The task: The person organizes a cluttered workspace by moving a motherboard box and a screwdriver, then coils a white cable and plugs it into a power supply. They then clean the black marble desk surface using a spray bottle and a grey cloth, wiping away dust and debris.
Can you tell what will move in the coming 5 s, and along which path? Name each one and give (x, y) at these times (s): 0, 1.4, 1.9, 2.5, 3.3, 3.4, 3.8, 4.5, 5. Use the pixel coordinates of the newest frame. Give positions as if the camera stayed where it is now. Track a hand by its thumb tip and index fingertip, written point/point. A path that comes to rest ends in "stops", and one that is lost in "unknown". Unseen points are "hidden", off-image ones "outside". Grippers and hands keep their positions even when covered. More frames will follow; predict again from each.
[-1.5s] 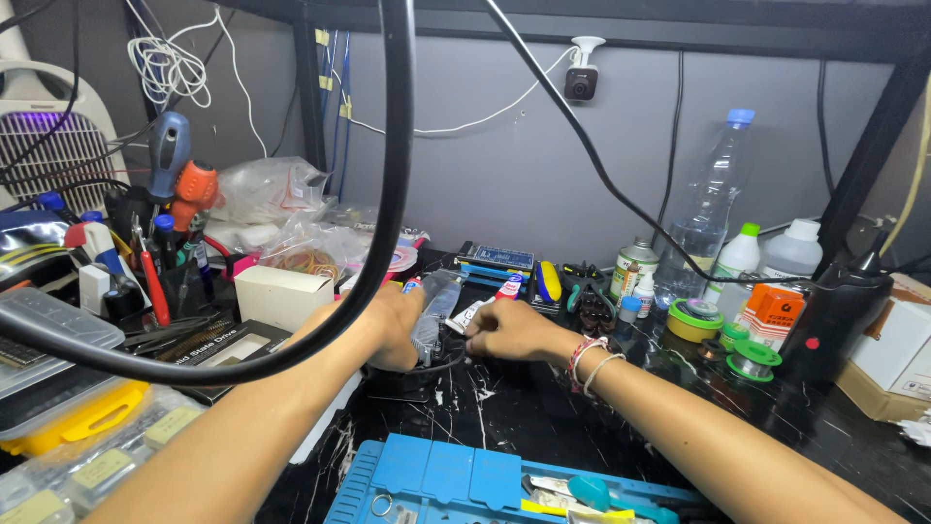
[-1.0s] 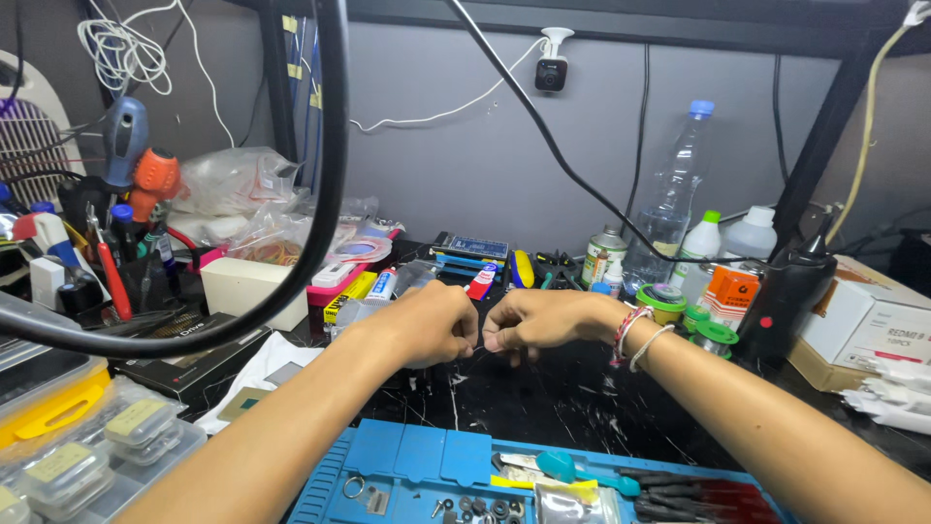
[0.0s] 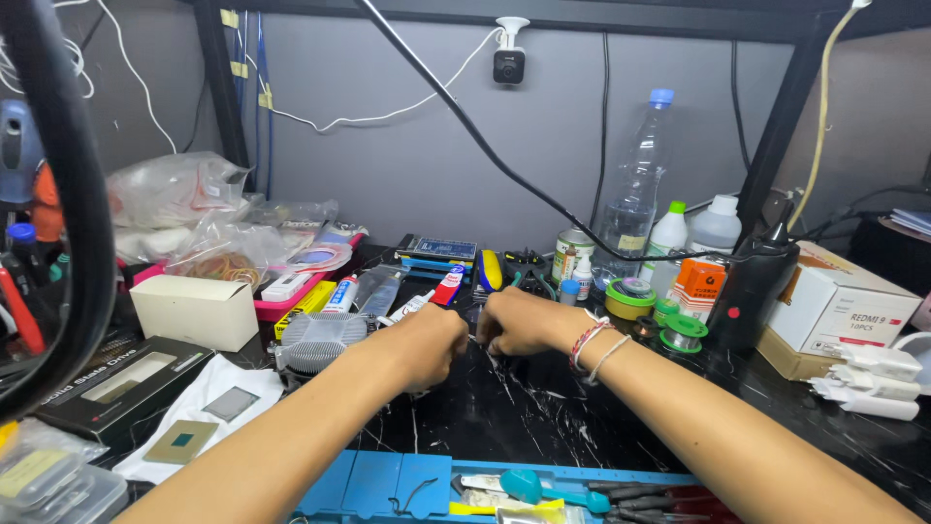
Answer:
left hand: (445, 372)/(454, 368) outside (780, 477)/(680, 429) outside outside outside outside outside outside
right hand: (486, 357)/(480, 353) outside (757, 504)/(748, 507) outside outside outside outside outside outside

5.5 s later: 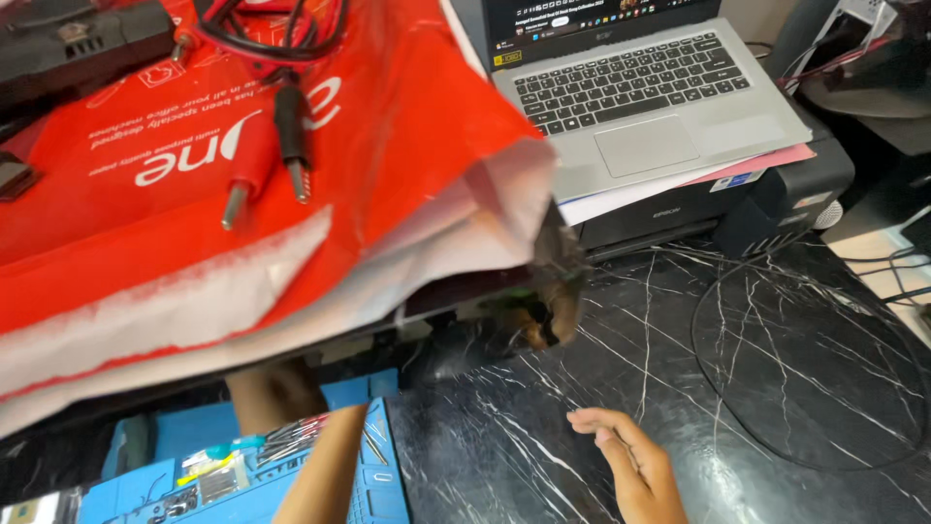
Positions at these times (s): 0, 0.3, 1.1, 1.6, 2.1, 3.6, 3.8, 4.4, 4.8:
grey cleaning cloth: (532, 401) (512, 393) (641, 458) (680, 435) stops
white charger plug: (463, 254) (463, 254) (463, 254) (463, 254) (508, 291) (475, 326) (479, 320) (487, 327) (473, 312)
white charger plug: (468, 276) (468, 276) (468, 276) (556, 318) (554, 327) (482, 318) (491, 307) (490, 320) (482, 307)
white charger plug: (465, 266) (465, 266) (465, 266) (661, 318) (607, 335) (489, 304) (494, 290) (496, 313) (495, 320)
left hand: (407, 325)/(385, 300) (508, 399)/(507, 388) (631, 512)/(636, 439) (561, 348)/(558, 320) (500, 323)/(494, 303) (462, 317)/(473, 313) (474, 322)/(478, 322) (481, 288)/(456, 269) (478, 336)/(488, 299)
right hand: (606, 440)/(575, 428) (628, 439)/(604, 425) (671, 478)/(669, 437) (683, 364)/(662, 328) (610, 363)/(608, 327) (481, 323)/(494, 325) (490, 336)/(488, 324) (474, 357)/(494, 322) (484, 346)/(503, 314)

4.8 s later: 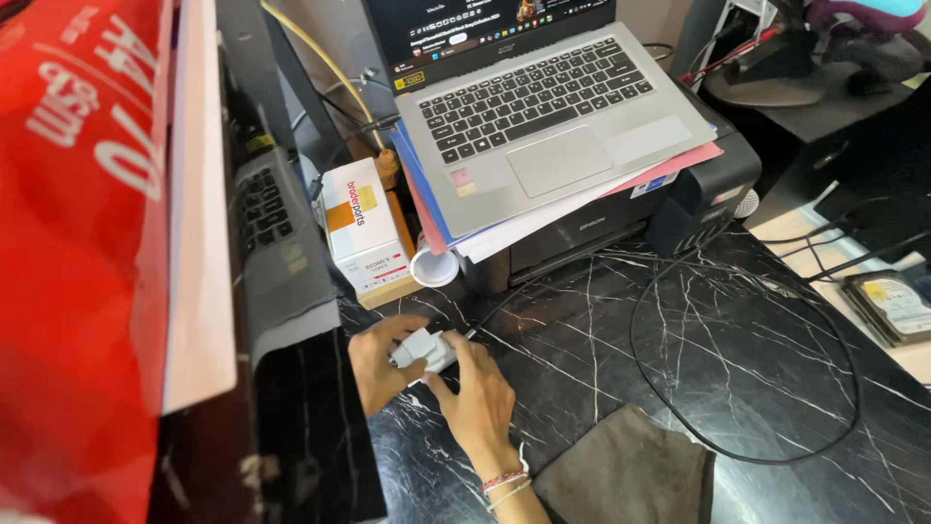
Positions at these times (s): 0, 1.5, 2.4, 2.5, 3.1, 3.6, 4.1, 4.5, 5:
grey cleaning cloth: (628, 472) (628, 472) (628, 472) (628, 472) (628, 472) outside (667, 503) (752, 419) (638, 462)
white charger plug: (410, 351) (416, 313) (428, 309) (427, 309) (439, 299) stops
white charger plug: (420, 344) (421, 301) (428, 295) (427, 296) (437, 287) stops
white charger plug: (438, 354) (431, 298) (433, 285) (431, 285) (432, 275) stops
small white plastic cup: (433, 266) (411, 229) (428, 250) stops
thin black cable: (749, 458) (749, 458) (749, 458) (749, 458) (749, 458) (749, 458) (756, 459) (712, 319) hidden
left hand: (423, 373)/(428, 331) (405, 271)/(406, 284) (431, 273)/(434, 273) (424, 262)/(430, 261) (444, 326)/(447, 306) (610, 435)/(638, 405) (658, 329)/(646, 303) (647, 355)/(664, 341) outside
right hand: (430, 383)/(445, 346) (440, 333)/(443, 300) (427, 337)/(451, 294) (424, 332)/(449, 293) (468, 357)/(478, 321) outside outside/(672, 454) (729, 425)/(738, 369) outside

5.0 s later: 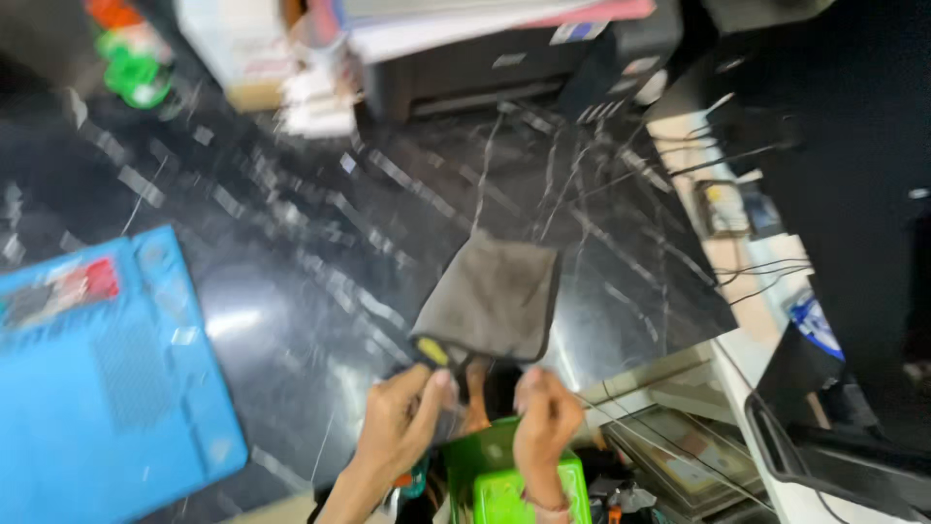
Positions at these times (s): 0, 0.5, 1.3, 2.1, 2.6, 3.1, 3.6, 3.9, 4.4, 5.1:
grey cleaning cloth: (492, 298) (492, 298) (492, 298) (316, 276) (562, 249) (656, 245) (572, 224) (352, 192) (317, 237) (313, 338)
orange air blow gun: hidden (375, 501) outside (535, 284) (693, 278) (739, 326) (705, 331) (657, 277) (587, 328) (419, 368)
left hand: (445, 391)/(442, 422) outside outside (367, 289)/(325, 250) (594, 289)/(602, 236) (682, 287)/(701, 265) (597, 254)/(608, 218) (416, 218)/(372, 171) (367, 273)/(327, 219) (226, 359)/(191, 327)
right hand: (539, 386)/(532, 429) (373, 512)/(377, 482) outside (506, 291)/(522, 337) (656, 275)/(658, 324) (707, 322)/(693, 360) (671, 332)/(679, 368) (627, 277)/(636, 315) (559, 336)/(572, 371) (388, 390)/(414, 427)

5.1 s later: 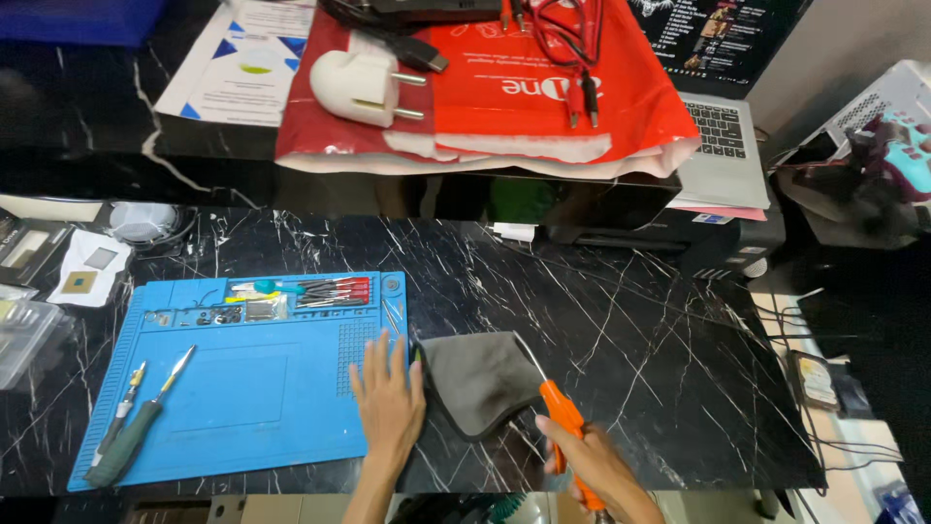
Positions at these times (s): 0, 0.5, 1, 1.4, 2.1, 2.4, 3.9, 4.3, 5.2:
grey cleaning cloth: (477, 378) (477, 378) (522, 429) (366, 506) outside outside outside hidden outside
orange air blow gun: (564, 419) (529, 460) (650, 506) outside outside outside hidden hidden outside
left hand: (422, 374)/(405, 346) (444, 417)/(415, 373) (522, 464)/(523, 440) outside outside outside outside outside outside
right hand: (540, 428)/(551, 465) (507, 468)/(514, 504) (616, 515)/outside outside outside outside unknown

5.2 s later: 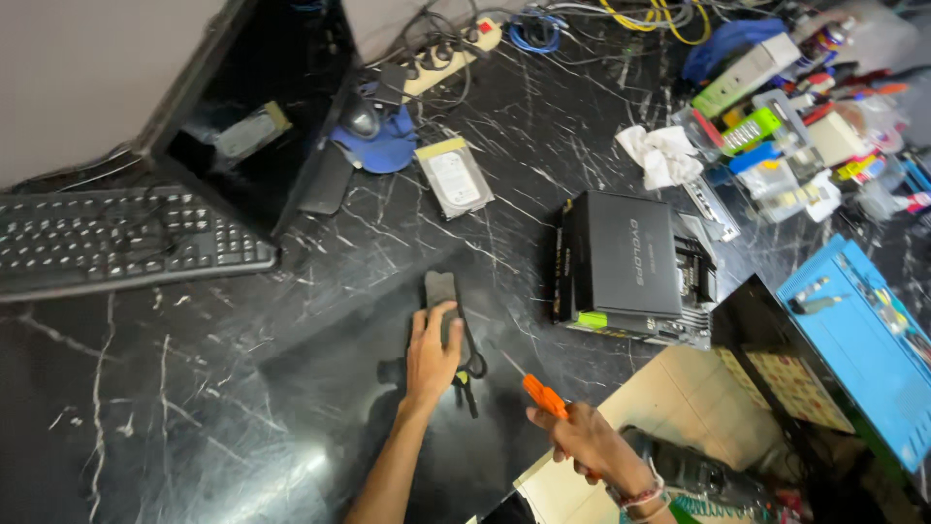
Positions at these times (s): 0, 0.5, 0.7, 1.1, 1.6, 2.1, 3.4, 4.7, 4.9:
grey cleaning cloth: (444, 323) (413, 324) (431, 361) (423, 345) (441, 345) (451, 349) (778, 516) (745, 463) (654, 411)
orange air blow gun: (547, 400) (547, 446) (603, 405) (576, 459) (514, 312) (518, 320) outside (803, 507) (803, 507)
left hand: (461, 333)/(456, 311) (420, 329)/(400, 297) (438, 375)/(430, 332) (438, 362)/(428, 322) (435, 351)/(420, 314) (454, 352)/(450, 325) outside/(771, 490) (732, 443)/(729, 448) (639, 402)/(612, 385)
right hand: (531, 417)/(550, 454) (547, 475)/(565, 480) (589, 425)/(603, 459) (577, 470)/(611, 476) (502, 335)/(546, 310) (512, 358)/(525, 335) outside (755, 476)/(733, 458) (683, 444)/(686, 411)

